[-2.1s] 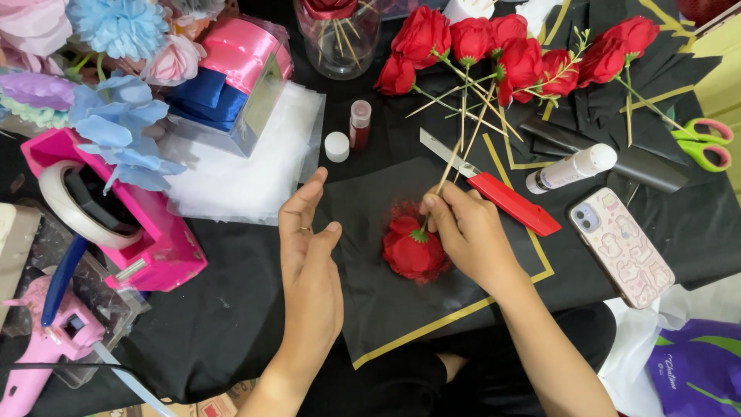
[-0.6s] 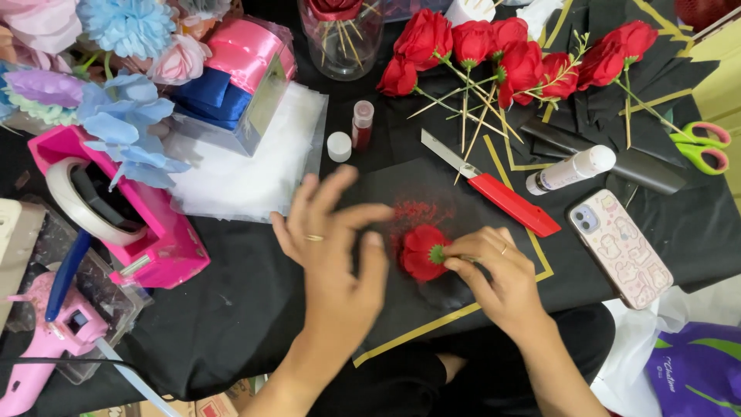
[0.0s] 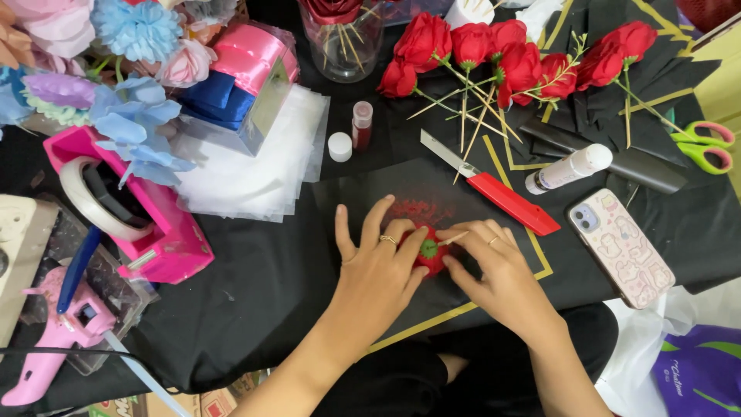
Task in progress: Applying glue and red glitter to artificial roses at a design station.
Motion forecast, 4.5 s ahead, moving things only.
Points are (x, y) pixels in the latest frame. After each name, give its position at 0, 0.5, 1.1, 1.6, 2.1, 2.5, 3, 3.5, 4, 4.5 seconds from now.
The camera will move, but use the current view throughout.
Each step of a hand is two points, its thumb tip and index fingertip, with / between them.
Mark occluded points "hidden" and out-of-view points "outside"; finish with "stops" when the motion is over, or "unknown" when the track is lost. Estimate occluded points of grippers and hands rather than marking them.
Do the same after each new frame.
left hand: (425, 270)/(422, 232) (419, 258)/(420, 234) (420, 256)/(416, 238) (449, 282)/(440, 223) (446, 267)/(446, 243) (454, 274)/(445, 222) (445, 264)/(449, 249) (452, 271)/(454, 239) (447, 265)/(446, 244) (454, 273)/(456, 239)
right hand: (444, 256)/(440, 247) (437, 257)/(433, 242) (438, 259)/(439, 234) (447, 246)/(437, 248) (452, 259)/(442, 253) (458, 255)/(447, 253) (458, 261)/(444, 261) (475, 257)/(455, 260) (476, 260)/(451, 263) (492, 262)/(457, 269)

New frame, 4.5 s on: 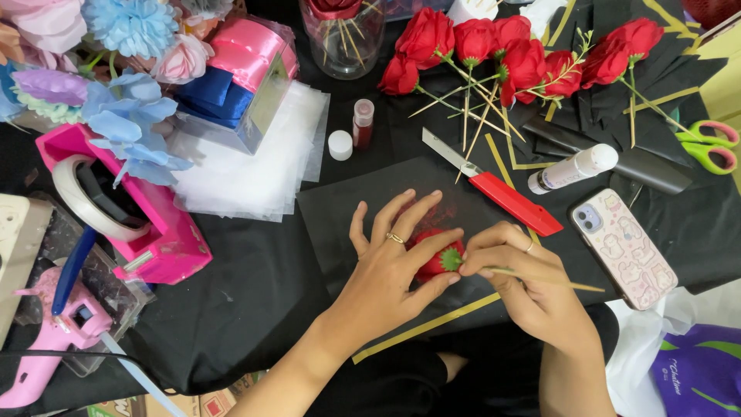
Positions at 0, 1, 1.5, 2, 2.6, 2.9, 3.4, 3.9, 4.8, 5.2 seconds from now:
red artificial rose on a wooden stick: (440, 256) (441, 260) (438, 256) (448, 260) (443, 261) (438, 255) (462, 228) (483, 233) (451, 265) (452, 277)
left hand: (457, 275)/(460, 241) (462, 273)/(454, 248) (459, 270)/(448, 239) (459, 272)/(453, 254) (462, 276)/(457, 256) (455, 266)/(450, 257) (426, 250)/(431, 233) (482, 291)/(479, 301) (412, 259)/(420, 256) (417, 246)/(438, 236)
right hand: (497, 264)/(461, 271) (505, 261)/(481, 265) (499, 261)/(477, 262) (505, 270)/(484, 272) (500, 274)/(477, 275) (493, 278)/(471, 279) (539, 254)/(527, 245) (483, 314)/(473, 303) (584, 273)/(612, 261) (616, 268)/(629, 262)

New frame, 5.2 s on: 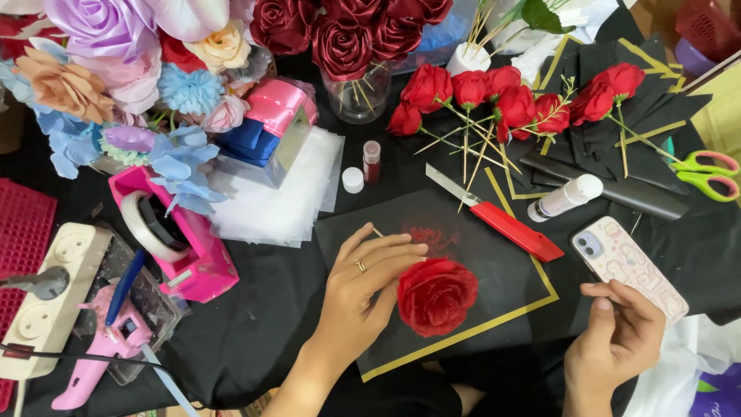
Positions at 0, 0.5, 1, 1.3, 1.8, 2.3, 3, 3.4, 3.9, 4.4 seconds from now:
red artificial rose on a wooden stick: (437, 297) (438, 295) (449, 260) (443, 254) (451, 259) stops
left hand: (406, 269)/(423, 261) (410, 270)/(423, 265) (416, 266)/(415, 267) (403, 270)/(408, 262) (411, 278)/(412, 269) (412, 276)/(410, 277) (412, 277)/(414, 269) stops
right hand: (606, 295)/(617, 288) (595, 294)/(600, 287) (546, 310)/(540, 304) (442, 355)/(427, 336) (423, 322)/(427, 266) (424, 322)/(423, 267) (424, 326)/(432, 265) (420, 326)/(434, 270) (427, 316)/(435, 269) (424, 314)/(429, 265)

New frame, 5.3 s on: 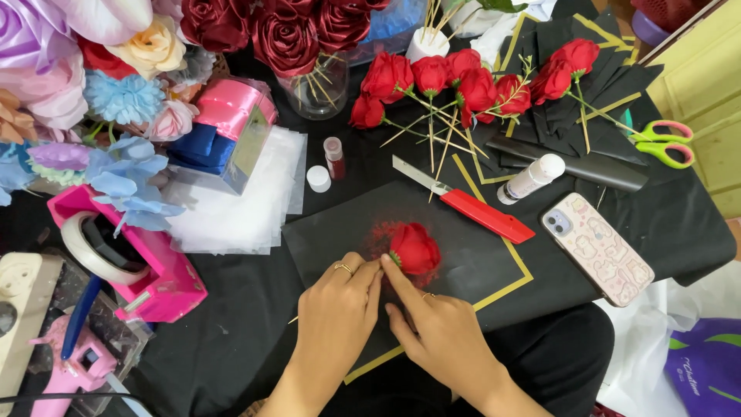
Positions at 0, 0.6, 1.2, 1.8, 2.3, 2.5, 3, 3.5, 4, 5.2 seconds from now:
red artificial rose on a wooden stick: (413, 250) (416, 247) (415, 248) (413, 249) (415, 248) (414, 246) (414, 246) (415, 246) (408, 232) (380, 215)
left hand: (377, 269)/(376, 273) (375, 270)/(378, 264) (377, 273)/(379, 261) (379, 269)/(374, 278) (379, 270)/(378, 274) (379, 269)/(377, 276) (377, 272)/(379, 264) (378, 269)/(379, 272) (373, 265)/(381, 254) (352, 251)/(366, 245)
right hand: (394, 308)/(386, 258) (394, 310)/(398, 252) (395, 304)/(395, 250) (394, 309)/(386, 258) (397, 307)/(389, 260) (395, 308)/(387, 258) (396, 306)/(396, 256) (399, 306)/(390, 259) (416, 323)/(403, 315) (406, 351)/(392, 342)

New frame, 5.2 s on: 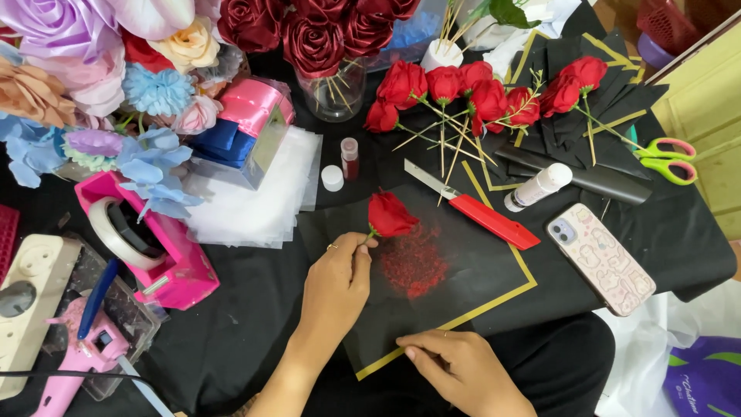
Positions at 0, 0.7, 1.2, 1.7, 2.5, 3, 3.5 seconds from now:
red artificial rose on a wooden stick: (389, 217) (340, 269) (322, 280) (417, 242) (477, 220) (452, 243) (450, 238)
left hand: (361, 250)/(374, 246) (334, 245)/(322, 216) (371, 270)/(379, 254) (424, 287)/(439, 285) (385, 265)/(396, 239) (348, 259)/(352, 226) (347, 257)/(350, 224)
right hand: (409, 350)/(395, 341) (408, 355)/(397, 340) (405, 352)/(395, 336) (457, 325)/(449, 332) (496, 298)/(487, 288) (531, 301)/(516, 271) (527, 298)/(528, 265)

